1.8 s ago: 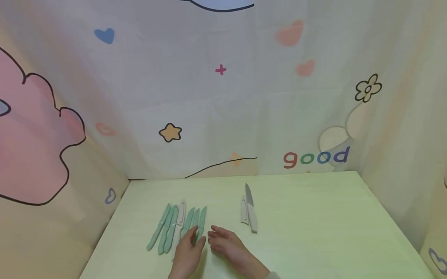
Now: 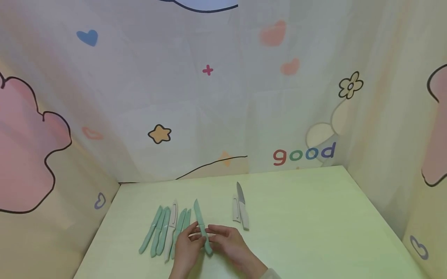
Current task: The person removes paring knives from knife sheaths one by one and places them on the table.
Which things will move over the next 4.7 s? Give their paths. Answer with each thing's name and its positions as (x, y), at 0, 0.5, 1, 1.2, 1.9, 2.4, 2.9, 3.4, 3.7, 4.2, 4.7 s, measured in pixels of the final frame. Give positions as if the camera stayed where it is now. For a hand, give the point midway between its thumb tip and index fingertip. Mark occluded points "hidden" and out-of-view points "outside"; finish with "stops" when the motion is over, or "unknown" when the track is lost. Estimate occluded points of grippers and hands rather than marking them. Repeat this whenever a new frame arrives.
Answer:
mint green paring knife: (205, 235) (218, 234) (231, 233) (234, 232) (242, 234) stops
mint green knife sheath: (198, 212) (215, 209) (229, 208) (233, 209) (240, 210) (241, 210) (239, 214) stops
left hand: (205, 223) (219, 221) (231, 221) (233, 221) (241, 222) (242, 222) (238, 211) (238, 207) stops
right hand: (211, 225) (222, 224) (231, 224) (235, 223) (242, 225) (242, 225) (241, 229) (241, 231) stops

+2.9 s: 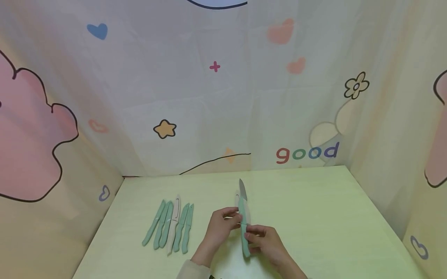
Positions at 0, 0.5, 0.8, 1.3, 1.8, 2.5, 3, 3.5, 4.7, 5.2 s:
mint green paring knife: (244, 232) (243, 233) (243, 232) (243, 232) (243, 233) (242, 234) (243, 236) (243, 238) (242, 242) (245, 236)
mint green knife sheath: (242, 210) (242, 210) (241, 210) (241, 211) (241, 210) (240, 208) (240, 207) (238, 206) (231, 204) (234, 211)
left hand: (241, 207) (241, 204) (241, 202) (241, 203) (241, 204) (240, 201) (240, 200) (239, 199) (232, 198) (235, 205)
right hand: (244, 225) (244, 227) (243, 227) (242, 228) (242, 229) (243, 233) (245, 235) (244, 237) (244, 240) (246, 235)

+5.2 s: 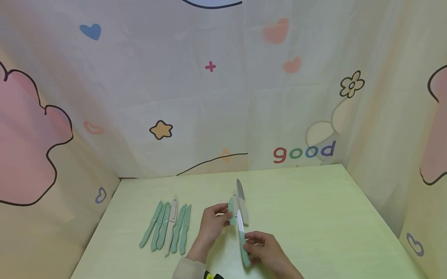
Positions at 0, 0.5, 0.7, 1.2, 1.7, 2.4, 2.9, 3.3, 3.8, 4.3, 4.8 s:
mint green paring knife: (242, 236) (244, 232) (247, 230) (252, 225) (258, 223) (261, 220) (265, 212) (264, 208) (261, 207) stops
mint green knife sheath: (232, 211) (238, 219) (240, 222) (247, 227) (253, 227) (257, 225) (259, 218) (257, 212) (255, 207) hidden hidden
left hand: (232, 205) (238, 211) (241, 213) (247, 218) (253, 219) (256, 217) (258, 210) (253, 205) stops
right hand: (243, 235) (245, 228) (247, 226) (252, 222) (257, 220) (259, 219) (261, 213) (262, 209) (260, 206) (261, 205) (259, 202)

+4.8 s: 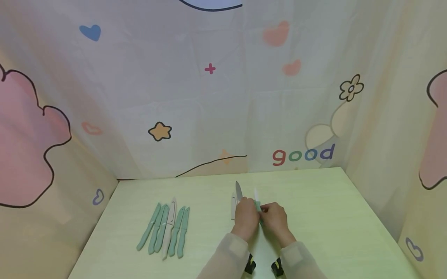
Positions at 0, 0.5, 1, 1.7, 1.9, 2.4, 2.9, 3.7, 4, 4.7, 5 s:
left hand: (253, 205) (255, 204) (254, 206) (242, 204) (235, 208) (219, 217) (192, 226) (189, 234) (189, 234) (192, 232) (193, 231)
right hand: (258, 205) (258, 203) (258, 203) (261, 205) (256, 209) (231, 220) (212, 232) (193, 233) (192, 235) (197, 233) (198, 232)

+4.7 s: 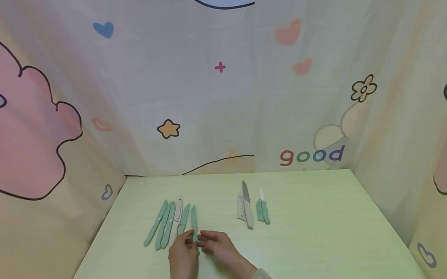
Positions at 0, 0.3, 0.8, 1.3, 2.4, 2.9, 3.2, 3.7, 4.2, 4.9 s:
mint green paring knife: (196, 234) (197, 234) (204, 232) (215, 230) (229, 231) (229, 231) (229, 232) (231, 232) (231, 234) (232, 237)
mint green knife sheath: (194, 216) (195, 216) (202, 212) (213, 211) (227, 210) (227, 209) (228, 210) (229, 211) (230, 212) (230, 215)
left hand: (198, 230) (199, 229) (206, 225) (216, 226) (230, 228) (231, 229) (231, 230) (230, 228) (228, 216) (230, 210)
right hand: (204, 231) (205, 230) (211, 225) (219, 225) (230, 227) (231, 227) (231, 228) (232, 229) (233, 229) (233, 233)

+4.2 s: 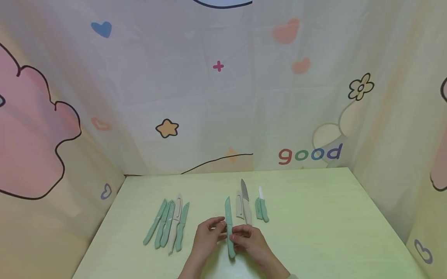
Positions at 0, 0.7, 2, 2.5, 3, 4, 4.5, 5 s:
mint green paring knife: (230, 232) (231, 235) (232, 236) (232, 237) (232, 239) (232, 244) (231, 246) (232, 250)
left hand: (226, 214) (229, 208) (230, 208) (230, 208) (230, 208) (228, 206) (227, 205) (224, 204)
right hand: (231, 227) (232, 231) (233, 234) (233, 236) (233, 239) (233, 243) (233, 244) (234, 248)

